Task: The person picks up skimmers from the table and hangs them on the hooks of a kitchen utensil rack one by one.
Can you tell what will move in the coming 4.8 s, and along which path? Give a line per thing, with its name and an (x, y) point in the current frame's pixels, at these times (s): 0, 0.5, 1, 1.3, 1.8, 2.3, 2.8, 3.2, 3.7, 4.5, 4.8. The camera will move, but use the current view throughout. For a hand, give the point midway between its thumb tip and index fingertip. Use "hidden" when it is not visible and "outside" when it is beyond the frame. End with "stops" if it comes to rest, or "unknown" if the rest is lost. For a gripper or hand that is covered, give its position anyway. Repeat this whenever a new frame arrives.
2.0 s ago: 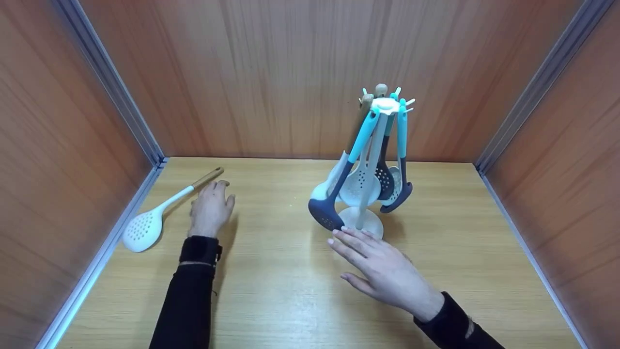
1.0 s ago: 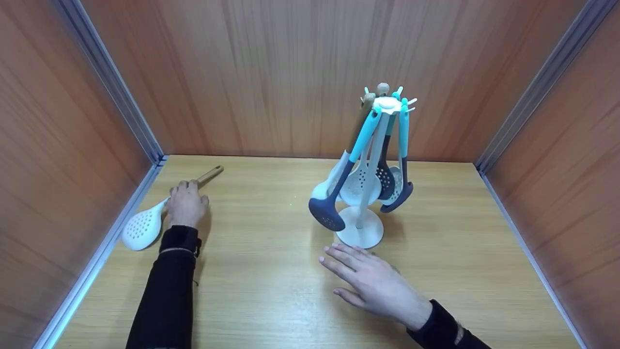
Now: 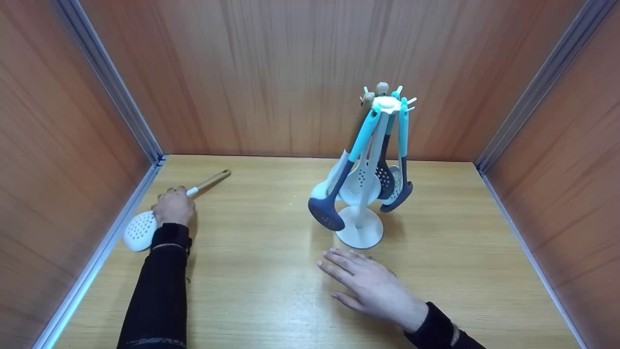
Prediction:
white skimmer with wooden handle: (187, 195) (190, 198) (191, 194) (194, 189) (199, 183) (205, 177) (211, 174) (216, 174) (226, 176) (247, 184) (255, 188)
left hand: (181, 197) (181, 201) (183, 197) (185, 190) (191, 184) (198, 180) (204, 177) (209, 178) (219, 181) (242, 187) (251, 191)
right hand: (321, 281) (321, 279) (323, 277) (324, 276) (325, 274) (327, 271) (326, 268) (329, 265) (330, 260) (334, 251) (336, 248)

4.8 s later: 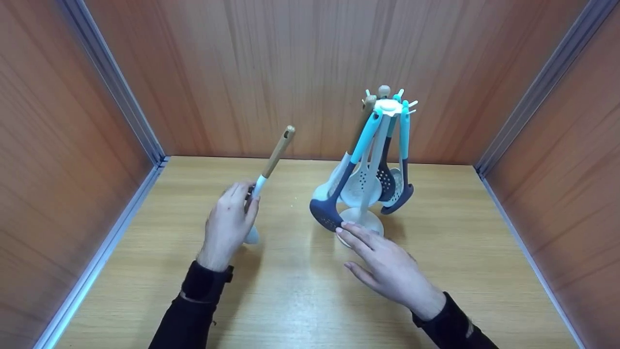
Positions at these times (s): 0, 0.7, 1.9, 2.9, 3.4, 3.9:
white skimmer with wooden handle: (257, 189) (279, 202) (320, 230) (333, 238) (337, 237) (346, 232)
left hand: (253, 192) (277, 203) (319, 233) (332, 241) (335, 240) (333, 234)
right hand: (337, 249) (340, 234) (334, 222) (339, 218) (343, 216) (347, 211)

